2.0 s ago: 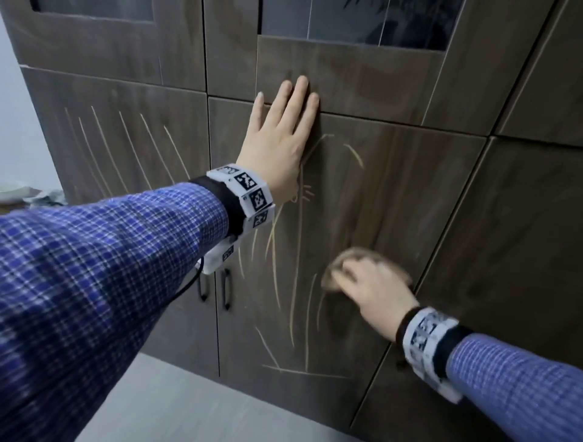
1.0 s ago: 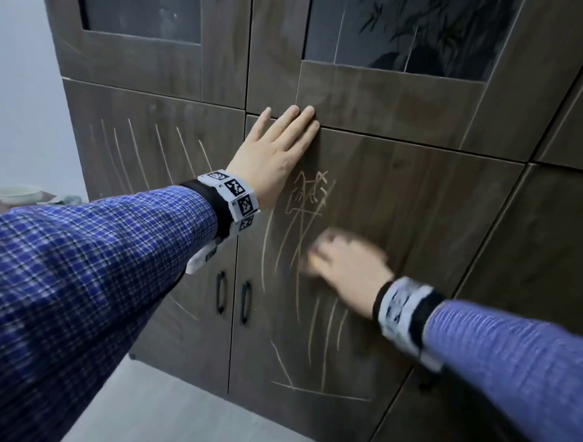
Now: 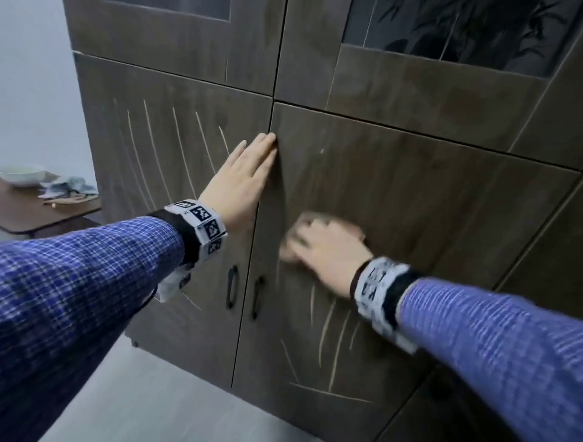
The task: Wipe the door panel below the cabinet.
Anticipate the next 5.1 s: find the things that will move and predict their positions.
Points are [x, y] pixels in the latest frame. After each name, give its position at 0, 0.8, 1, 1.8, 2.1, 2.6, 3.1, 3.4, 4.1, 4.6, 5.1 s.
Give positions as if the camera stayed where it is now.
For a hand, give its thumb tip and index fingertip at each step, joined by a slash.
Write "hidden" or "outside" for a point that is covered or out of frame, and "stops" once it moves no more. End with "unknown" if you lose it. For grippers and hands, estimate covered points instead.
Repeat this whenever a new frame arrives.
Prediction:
brown cleaning cloth: [316, 229] [309, 239] [307, 267] [305, 264] [326, 316] [361, 358] [346, 357] [334, 295] [290, 330] [283, 334] [307, 376]
left hand: [246, 197]/[269, 152] [237, 229]/[265, 187] [235, 245]/[263, 197] [239, 278]/[256, 238] [263, 301]/[271, 257] [262, 287]/[271, 256] [262, 290]/[269, 257] [264, 289]/[270, 258] [261, 291]/[271, 263] stops
right hand: [313, 254]/[295, 238] [303, 275]/[283, 249] [305, 295]/[283, 272] [304, 299]/[286, 276] [333, 344]/[314, 325] [378, 389]/[359, 377] [359, 390]/[349, 380] [334, 325]/[315, 305] [292, 361]/[285, 350] [279, 364]/[272, 350] [310, 403]/[318, 401]

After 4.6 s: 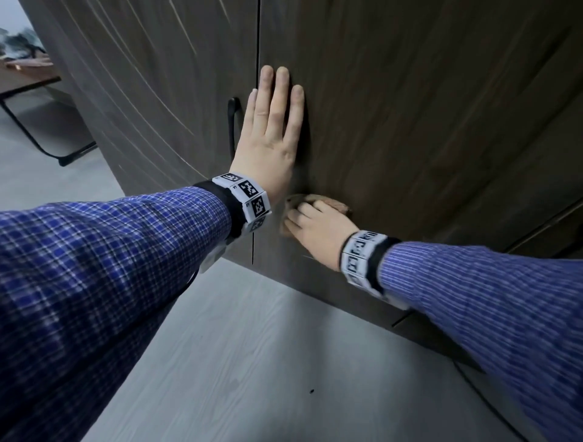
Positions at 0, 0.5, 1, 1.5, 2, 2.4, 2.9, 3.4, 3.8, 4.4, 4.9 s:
brown cleaning cloth: [310, 205] [337, 253] [420, 283] [425, 295] [325, 271] [378, 309] [369, 306] [316, 283] [267, 239] [262, 243] [272, 247]
left hand: [276, 135]/[291, 87] [274, 136]/[293, 89] [276, 140]/[295, 90] [271, 142]/[291, 94] [264, 146]/[296, 101] [273, 140]/[298, 102] [271, 145]/[292, 108] [272, 141]/[290, 112] [273, 140]/[297, 111] [273, 143]/[295, 115] [270, 141]/[297, 109]
right hand: [305, 237]/[296, 223] [341, 279]/[349, 278] [429, 307]/[435, 309] [429, 322]/[423, 313] [341, 294]/[343, 293] [394, 341]/[392, 330] [373, 327]/[366, 317] [324, 309]/[298, 294] [278, 274]/[254, 255] [280, 278]/[258, 265] [282, 271]/[259, 259]

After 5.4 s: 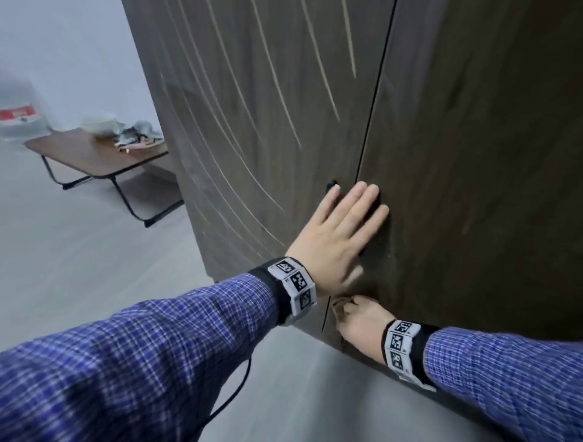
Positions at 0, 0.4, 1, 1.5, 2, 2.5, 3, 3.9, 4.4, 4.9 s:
brown cleaning cloth: [344, 308] [332, 229] [323, 87] [264, 65] [238, 55] outside outside [203, 150] [185, 111] [214, 90]
left hand: [355, 265]/[377, 208] [254, 209]/[252, 156] [294, 234]/[301, 180] [281, 242]/[285, 186] [285, 241]/[283, 185] [278, 236]/[277, 183] [268, 239]/[263, 191] [249, 246]/[241, 210] [257, 256]/[252, 206] [246, 233]/[236, 197]
right hand: [372, 347]/[366, 338] [322, 196]/[330, 202] [330, 147]/[328, 135] [271, 128]/[278, 118] [264, 109]/[257, 103] [214, 49]/[195, 25] outside [213, 170]/[211, 165] [202, 144]/[194, 138] [241, 145]/[226, 126]

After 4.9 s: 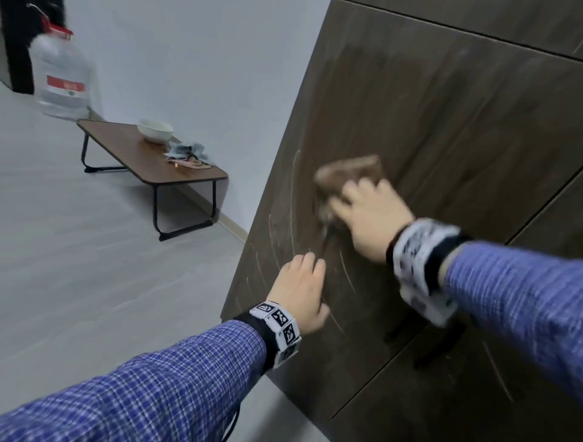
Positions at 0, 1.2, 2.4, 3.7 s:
brown cleaning cloth: [346, 179] [363, 244] [293, 148] [257, 235]
left hand: [324, 306]/[320, 266] [378, 298]/[360, 254] [343, 172]/[303, 152] [289, 239]/[262, 237]
right hand: [354, 230]/[340, 207] [387, 196]/[390, 162] [382, 205]/[392, 162] [380, 208]/[391, 165]

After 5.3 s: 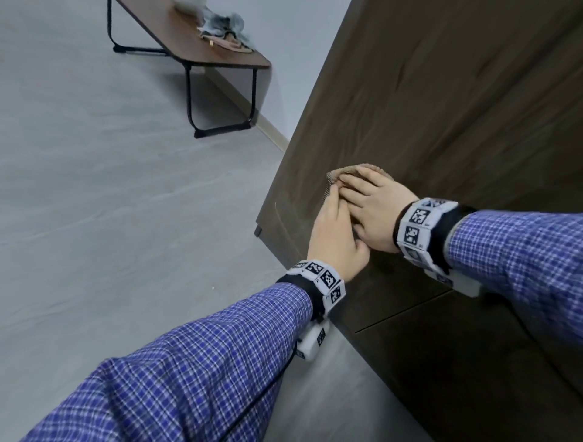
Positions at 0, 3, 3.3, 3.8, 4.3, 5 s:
brown cleaning cloth: [353, 179] [290, 238] [290, 238] [289, 239] [368, 302] [353, 266]
left hand: [357, 238]/[344, 195] [260, 192]/[269, 206] [257, 189]/[267, 207] [270, 196]/[275, 212] [298, 222]/[277, 212] [342, 219]/[293, 202]
right hand: [352, 222]/[343, 194] [293, 259]/[282, 246] unknown

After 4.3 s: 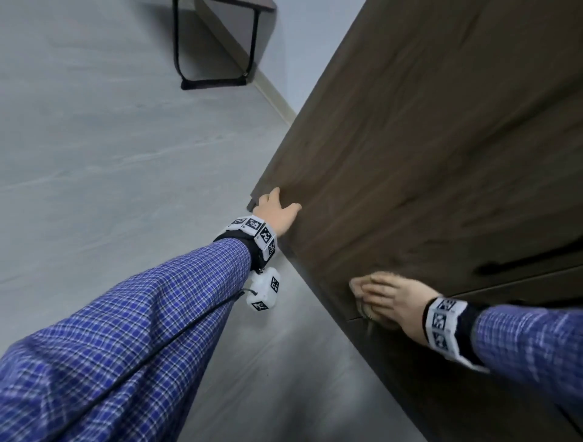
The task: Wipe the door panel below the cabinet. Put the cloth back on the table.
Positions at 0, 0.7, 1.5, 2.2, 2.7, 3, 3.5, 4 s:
brown cleaning cloth: [367, 293] [357, 256] [286, 181] hidden hidden hidden outside outside
left hand: [299, 203]/[275, 188] [351, 204]/[295, 179] [279, 174]/[290, 193] unknown
right hand: [388, 324]/[363, 309] [373, 282]/[350, 261] [299, 168]/[292, 173] unknown

